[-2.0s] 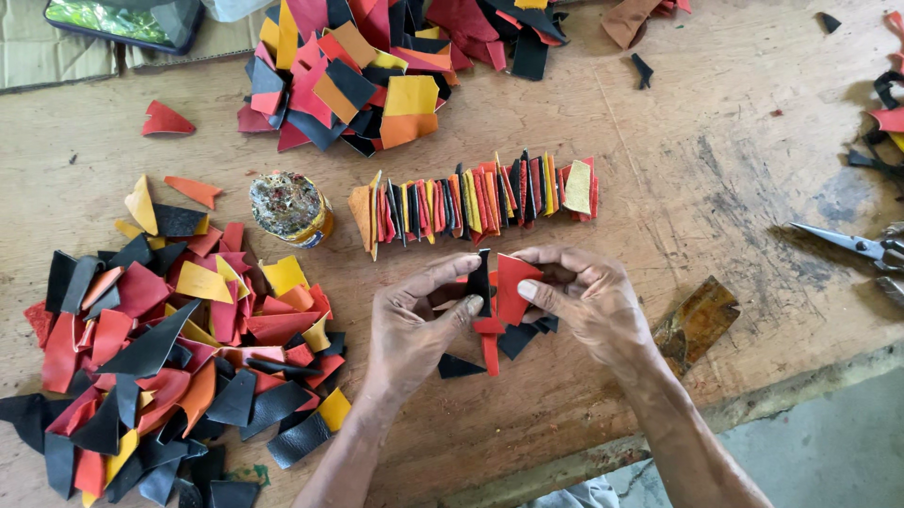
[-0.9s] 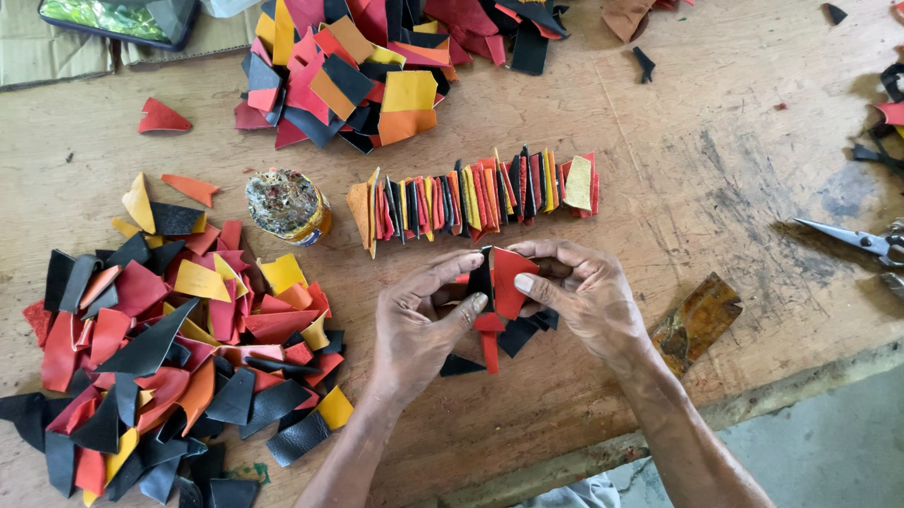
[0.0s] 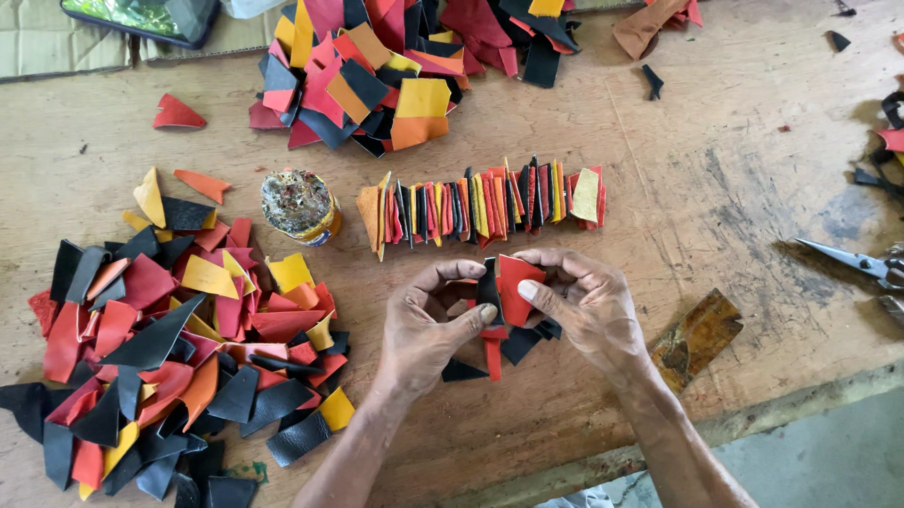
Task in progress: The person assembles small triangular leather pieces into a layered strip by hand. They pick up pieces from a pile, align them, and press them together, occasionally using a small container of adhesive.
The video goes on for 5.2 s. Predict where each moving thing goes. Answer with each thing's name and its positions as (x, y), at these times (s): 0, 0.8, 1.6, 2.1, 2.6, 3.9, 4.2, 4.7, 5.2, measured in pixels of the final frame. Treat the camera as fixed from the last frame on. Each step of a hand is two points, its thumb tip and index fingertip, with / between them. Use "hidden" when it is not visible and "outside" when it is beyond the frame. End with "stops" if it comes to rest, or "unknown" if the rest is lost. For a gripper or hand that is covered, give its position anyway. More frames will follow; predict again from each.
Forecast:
red tapered leather piece: (517, 288) (522, 276) (525, 268) (516, 272) (512, 274) (517, 275) (519, 276) (512, 288) (521, 272)
right hand: (526, 290)/(523, 259) (522, 295)/(525, 248) (519, 298)/(528, 247) (507, 300)/(516, 254) (506, 303)/(510, 255) (505, 301)/(512, 260) (506, 302)/(515, 258) (501, 308)/(511, 267) (510, 304)/(514, 268)

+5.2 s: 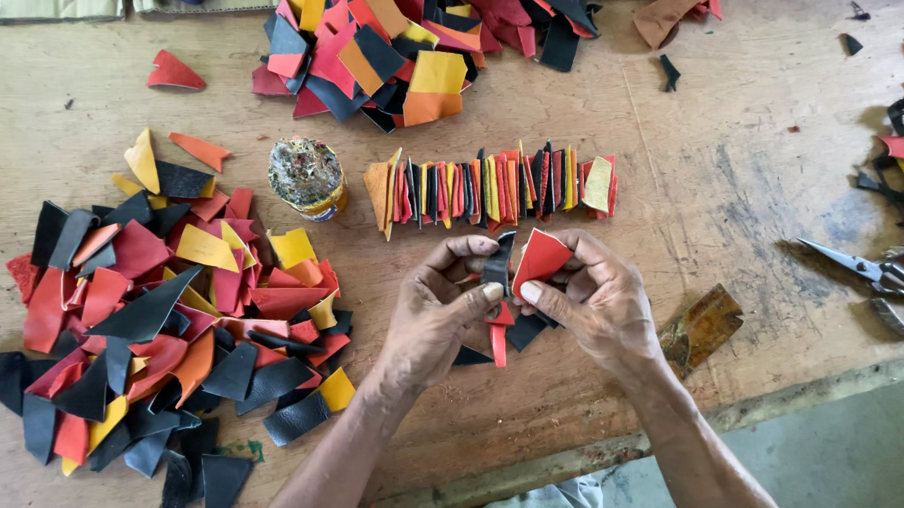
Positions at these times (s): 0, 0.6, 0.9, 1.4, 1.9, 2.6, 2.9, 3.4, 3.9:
red tapered leather piece: (538, 260) (532, 270) (533, 264) (534, 260) (538, 261) (535, 265) (536, 264) (530, 274) (530, 280)
black tapered leather piece: (499, 262) (491, 259) (493, 260) (499, 263) (505, 264) (499, 270) (497, 269) (498, 276) (502, 288)

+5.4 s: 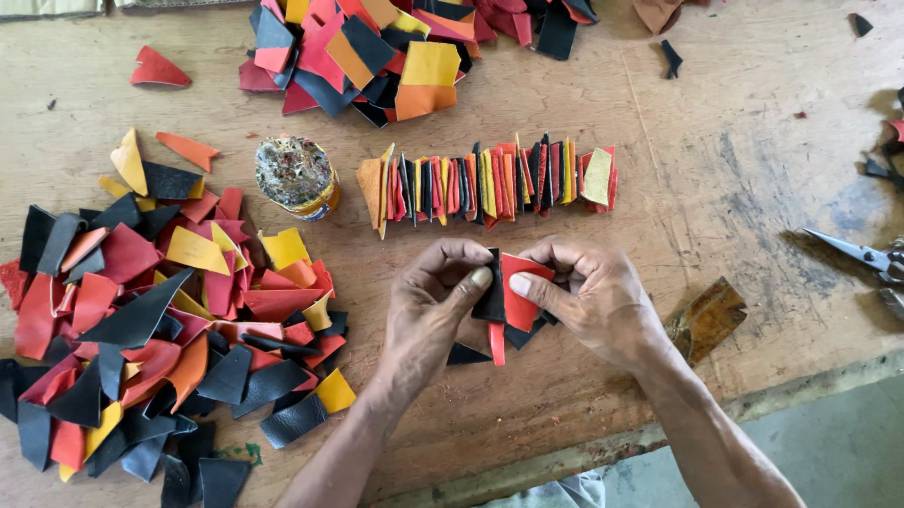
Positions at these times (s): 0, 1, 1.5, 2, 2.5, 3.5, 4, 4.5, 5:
left hand: (486, 277)/(483, 260) (498, 292)/(491, 269) (487, 279)/(482, 265) (487, 278)/(477, 263) (491, 283)/(478, 255) (482, 273)/(491, 259) (486, 271)/(490, 258) (488, 282)/(484, 250) (476, 260)/(479, 246)
right hand: (516, 285)/(512, 276) (520, 286)/(516, 272) (517, 283)/(516, 277) (515, 280)/(514, 272) (516, 280)/(515, 272) (511, 276)/(511, 268) (510, 278)/(505, 270) (507, 283)/(502, 271) (506, 283)/(505, 252)

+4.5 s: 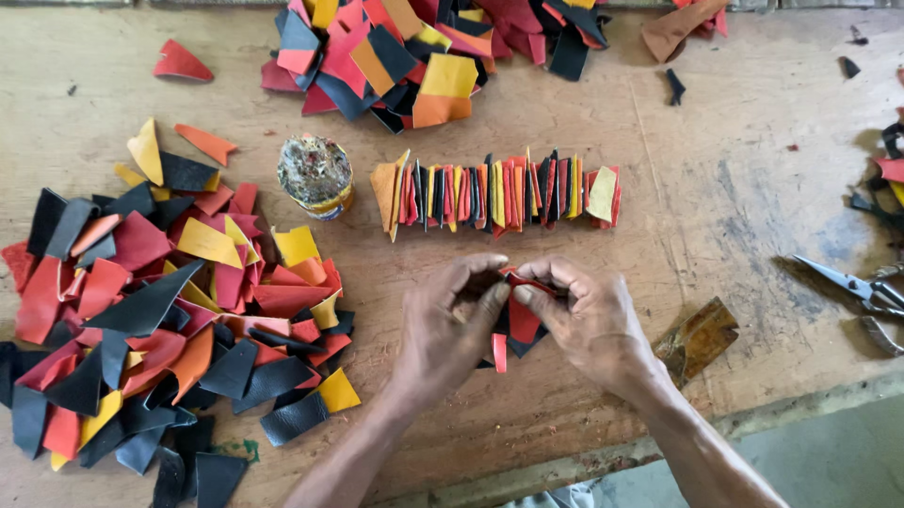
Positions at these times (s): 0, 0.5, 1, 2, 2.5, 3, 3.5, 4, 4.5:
red tapered leather piece: (524, 309) (521, 294) (515, 295) (526, 226) (413, 67) stops
black tapered leather piece: (503, 309) (491, 299) (489, 306) (503, 243) (430, 42) stops
pale yellow leather piece: (602, 195) (602, 195) (602, 195) (602, 195) (602, 195) (602, 195) (602, 195) (602, 195) (603, 233)
left hand: (501, 294)/(498, 262) (491, 272)/(494, 259) (490, 270)/(502, 284) (438, 239)/(439, 223) (450, 251)/(449, 234) (484, 259)/(487, 239) (477, 268)/(476, 240) (553, 276)/(571, 246) (545, 228)/(559, 222)
right hand: (519, 296)/(513, 284) (518, 296)/(517, 266) (526, 313)/(529, 286) (522, 251)/(525, 221) (579, 161)/(572, 139) (597, 286)/(599, 247) (590, 300)/(606, 241) (612, 214)/(639, 178) (606, 253)/(616, 244)

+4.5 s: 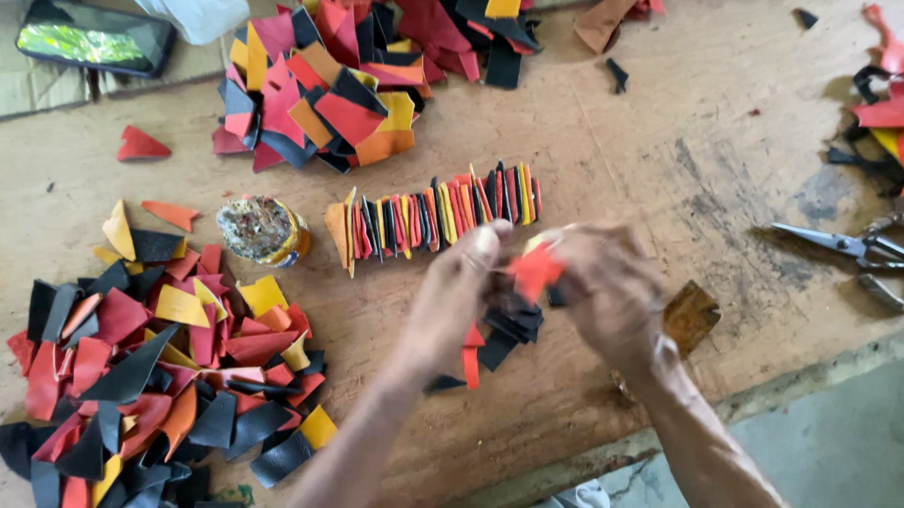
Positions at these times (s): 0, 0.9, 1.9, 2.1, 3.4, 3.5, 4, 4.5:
red four-sided leather piece: (540, 268) (495, 298) (558, 290) (560, 296) (581, 282) (591, 282) (583, 289) (578, 292)
pale yellow leather piece: (538, 244) (438, 272) (413, 282) stops
red pointed leather piece: (525, 278) (437, 302) (413, 303) stops
black oblong leather piece: hidden hidden hidden hidden hidden (509, 318) (508, 277) (494, 253)
left hand: (488, 247)/(509, 236) (433, 287)/(431, 264) (487, 310)/(484, 280) (495, 316)/(496, 285) (501, 340)/(508, 320) (515, 322)/(507, 313) (508, 286)/(508, 254) (497, 306)/(494, 270)
right hand: (547, 262)/(547, 254) (509, 302)/(510, 298) (571, 301)/(568, 273) (572, 307)/(572, 285) (565, 293)/(586, 275) (575, 281)/(590, 274) (564, 287)/(577, 279) (562, 297)/(582, 288)

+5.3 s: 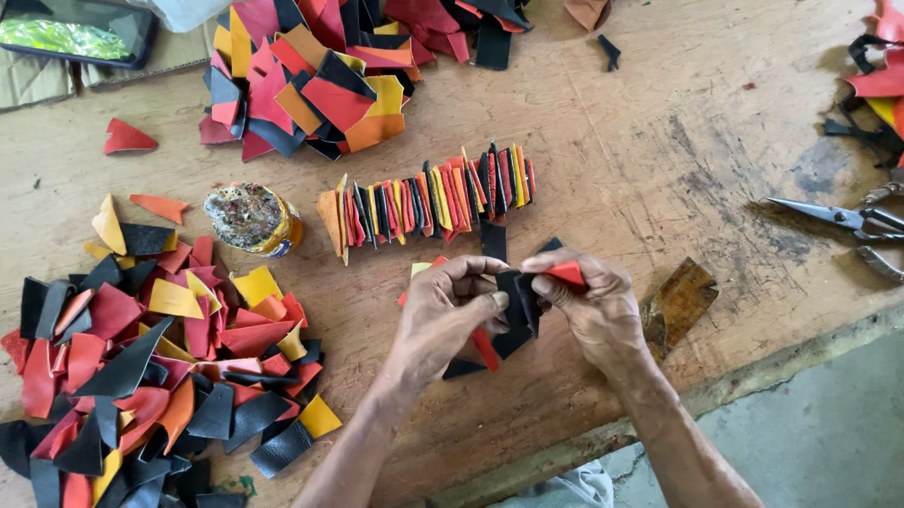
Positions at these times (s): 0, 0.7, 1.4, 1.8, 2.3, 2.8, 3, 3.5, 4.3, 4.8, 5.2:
red four-sided leather piece: (566, 274) (554, 259) (549, 278) (526, 287) (516, 288) (511, 288) (510, 289) (512, 289) (520, 291) (508, 293) (531, 278)
black four-sided leather piece: (510, 298) (492, 286) (477, 288) (485, 294) (477, 292) (475, 291) (475, 292) (469, 297) (472, 297) (472, 296) (460, 290)
left hand: (503, 296)/(506, 271) (477, 284)/(484, 275) (475, 278)/(483, 264) (458, 283)/(483, 265) (450, 279)/(475, 262) (437, 269)/(472, 261) (448, 274)/(475, 261) (468, 300)/(467, 260) (466, 295)/(462, 256) (464, 294)/(459, 258) (461, 294)/(455, 258)
right hand: (536, 286)/(536, 266) (546, 252)/(526, 235) (551, 294)/(565, 256) (531, 297)/(528, 270) (524, 296)/(517, 263) (549, 257)/(510, 262) (539, 267)/(509, 264) (525, 300)/(518, 259) (524, 303)/(523, 266) (514, 302)/(510, 259) (536, 284)/(537, 262)

